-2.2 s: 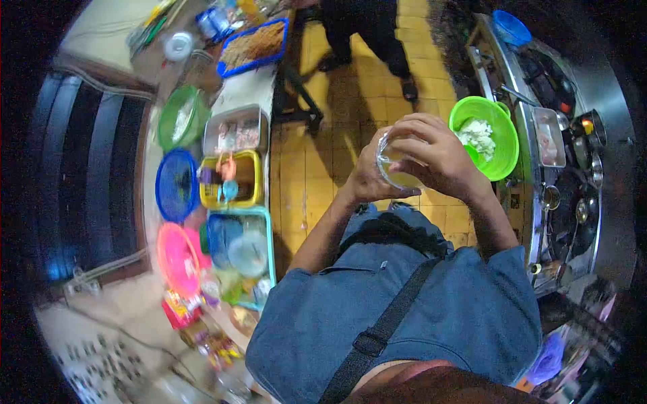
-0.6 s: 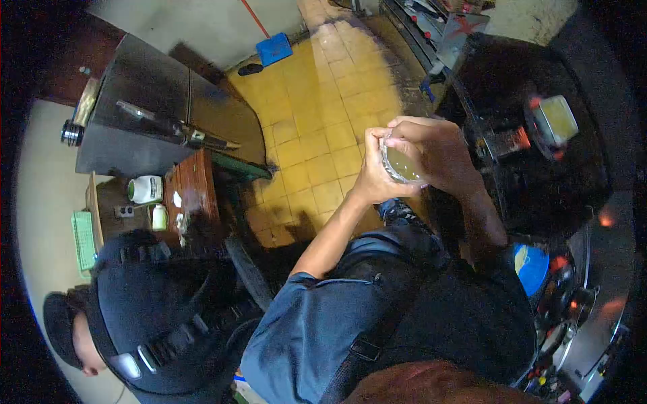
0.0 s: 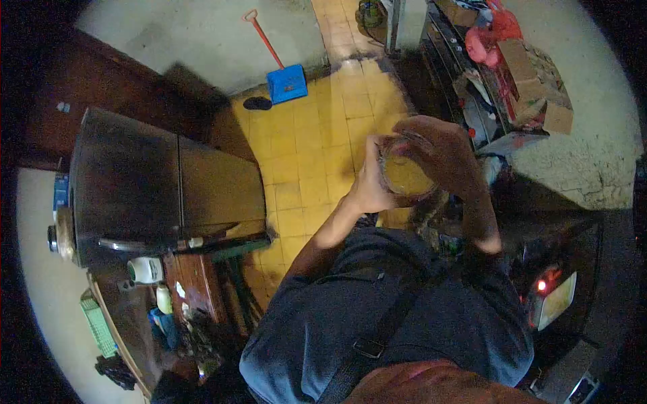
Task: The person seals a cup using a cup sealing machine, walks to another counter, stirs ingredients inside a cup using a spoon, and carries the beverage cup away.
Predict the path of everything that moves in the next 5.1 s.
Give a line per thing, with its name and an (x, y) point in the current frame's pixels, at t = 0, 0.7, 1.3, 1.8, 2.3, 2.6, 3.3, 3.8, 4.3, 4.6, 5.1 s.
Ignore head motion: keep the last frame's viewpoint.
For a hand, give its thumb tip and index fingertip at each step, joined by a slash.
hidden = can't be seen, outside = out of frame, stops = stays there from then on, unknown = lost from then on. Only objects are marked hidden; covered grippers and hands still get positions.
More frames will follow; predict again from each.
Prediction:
clear plastic cup with torn film seal: (407, 170) outside outside outside outside outside outside outside outside outside outside
left hand: (422, 189)/(391, 136) outside outside outside outside outside outside outside outside outside outside
right hand: (399, 135)/(405, 128) outside outside outside outside outside outside outside outside outside outside

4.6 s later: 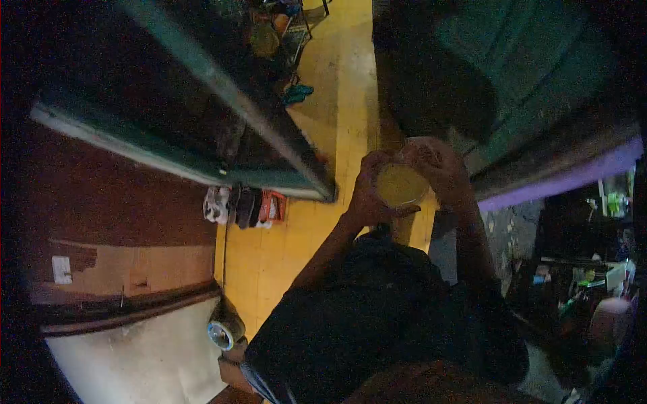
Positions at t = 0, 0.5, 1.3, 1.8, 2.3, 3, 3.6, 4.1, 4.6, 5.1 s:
clear plastic cup with torn film seal: (400, 185) (356, 41) outside outside outside outside outside outside outside outside
left hand: (412, 205)/(388, 151) (366, 33)/(343, 17) outside outside outside outside outside outside outside outside
right hand: (411, 154)/(409, 146) (349, 5)/(348, 10) outside outside outside outside outside outside outside outside

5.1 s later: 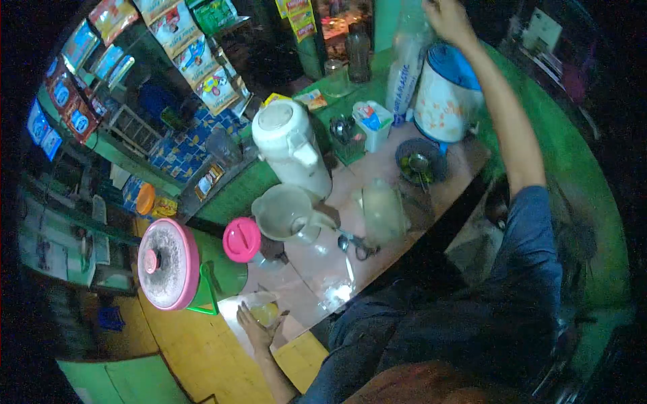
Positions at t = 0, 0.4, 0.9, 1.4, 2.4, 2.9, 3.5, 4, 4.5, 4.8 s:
clear plastic cup with torn film seal: (262, 311) (262, 311) (262, 311) (262, 311) (262, 311) (262, 311) (260, 309) (258, 307) (262, 298) (262, 296)
clear plastic cup: hidden hidden hidden hidden (403, 164) (253, 379) (262, 348) (259, 324) (263, 312) (265, 308)
left hand: (283, 317)/(245, 300) (336, 264)/(305, 252) (414, 96)/(391, 78) (429, 82)/(402, 60) (389, 165)/(345, 147) (258, 368)/(239, 383) (270, 342)/(246, 350) (271, 321)/(244, 319) (273, 310)/(248, 309) (276, 307)/(252, 305)
right hand: (424, 5)/outside (407, 29)/(402, 28) (418, 53)/(402, 37) (421, 52)/(410, 38) (403, 175)/(395, 143) (294, 327)/(267, 316) (264, 321)/(252, 295) (267, 312)/(245, 294) (266, 302)/(247, 298) (262, 299)/(247, 296)

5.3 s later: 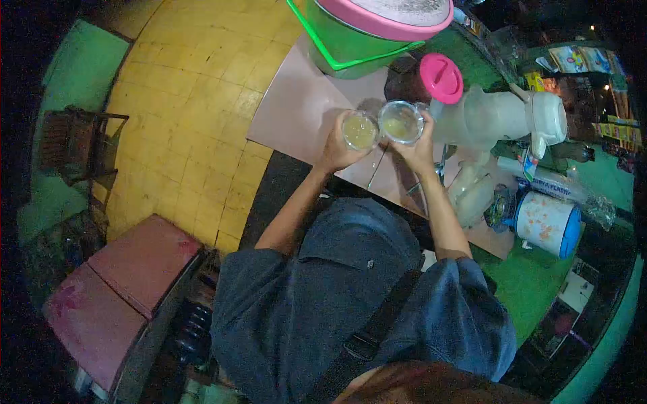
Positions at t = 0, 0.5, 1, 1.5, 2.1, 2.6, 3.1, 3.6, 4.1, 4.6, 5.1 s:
clear plastic cup with torn film seal: (400, 123) (390, 129) (380, 124) (370, 127) (475, 159) (513, 158) (517, 160) (521, 160) (513, 183) (495, 194) (447, 195)
clear plastic cup: (358, 130) (348, 135) (347, 133) (341, 135) hidden hidden hidden hidden hidden (335, 130) (335, 130)
left hand: (372, 143)/(351, 106) (362, 148)/(342, 114) (360, 147)/(337, 115) (351, 158)/(320, 124) (503, 129)/(514, 100) (551, 125)/(565, 126) (558, 127)/(559, 125) (550, 119)/(559, 123) (536, 161)/(569, 142) (442, 187)/(446, 157) (438, 210)/(460, 169)
right hand: (385, 137)/(414, 108) (380, 145)/(406, 110) (366, 126)/(351, 110) (360, 137)/(344, 116) (455, 170)/(486, 147) (502, 158)/(523, 155) (507, 153)/(528, 153) (517, 157)/(532, 155) (509, 185)/(525, 180) (486, 199)/(514, 192) (444, 214)/(471, 170)

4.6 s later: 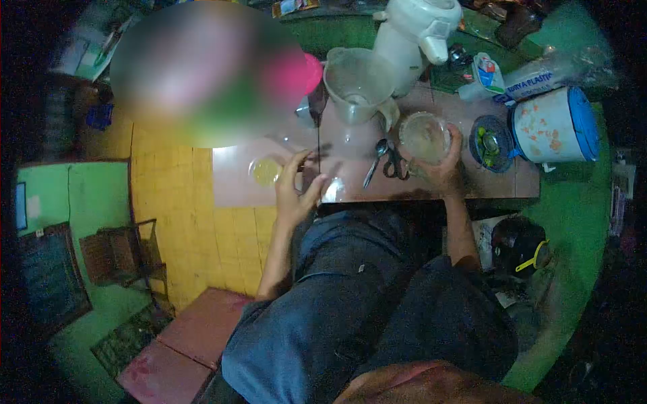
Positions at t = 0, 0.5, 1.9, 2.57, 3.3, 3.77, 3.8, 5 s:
clear plastic cup with torn film seal: (425, 138) (334, 180) (285, 178) (284, 178) (288, 179) (293, 176) (292, 173) (305, 178)
metal spoon: (376, 160) hidden (274, 179) (275, 194) (280, 187) (285, 175) (284, 177) (293, 182)
left hand: (328, 175)/(311, 146) (333, 199)/(325, 148) (303, 186)/(262, 164) (304, 190)/(255, 164) (309, 189)/(267, 165) (316, 188)/(270, 163) (316, 187)/(269, 163) (319, 183)/(286, 166)
right hand: (415, 150)/(445, 121) (346, 199)/(330, 143) (302, 195)/(298, 184) (301, 205)/(302, 199) (307, 197)/(308, 189) (311, 182)/(311, 178) (309, 185)/(309, 181) (316, 190)/(320, 185)

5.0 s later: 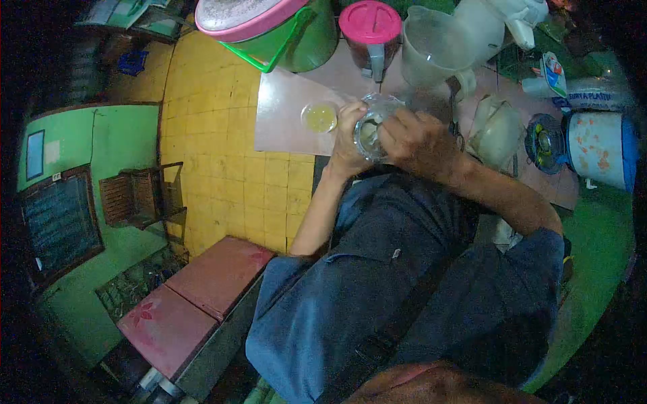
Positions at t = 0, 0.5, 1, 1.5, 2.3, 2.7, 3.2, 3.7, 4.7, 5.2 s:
clear plastic cup with torn film seal: (378, 127) (383, 128) (386, 111) (389, 124) (389, 129) (384, 130) (386, 136) (341, 128) (286, 117) (290, 116)
metal spoon: (372, 125) (380, 127) (389, 112) (386, 124) (384, 128) (381, 130) (383, 139) (371, 125) (428, 137) (435, 122)
left hand: (389, 136)/(361, 108) (394, 139)/(368, 108) (392, 123)/(369, 102) (397, 134)/(378, 106) (390, 137)/(377, 113) (392, 142)/(371, 114) (393, 149)/(374, 119) (349, 137)/(322, 119) (300, 122)/(311, 103) (303, 125)/(316, 107)
right hand: (392, 141)/(397, 137) (399, 141)/(403, 138) (392, 140)/(395, 136) (397, 140)/(402, 134) (396, 147)/(399, 142) (400, 148)/(403, 143) (402, 149)/(402, 144) (412, 145)/(405, 129) (452, 149)/(447, 140) (439, 147)/(439, 133)

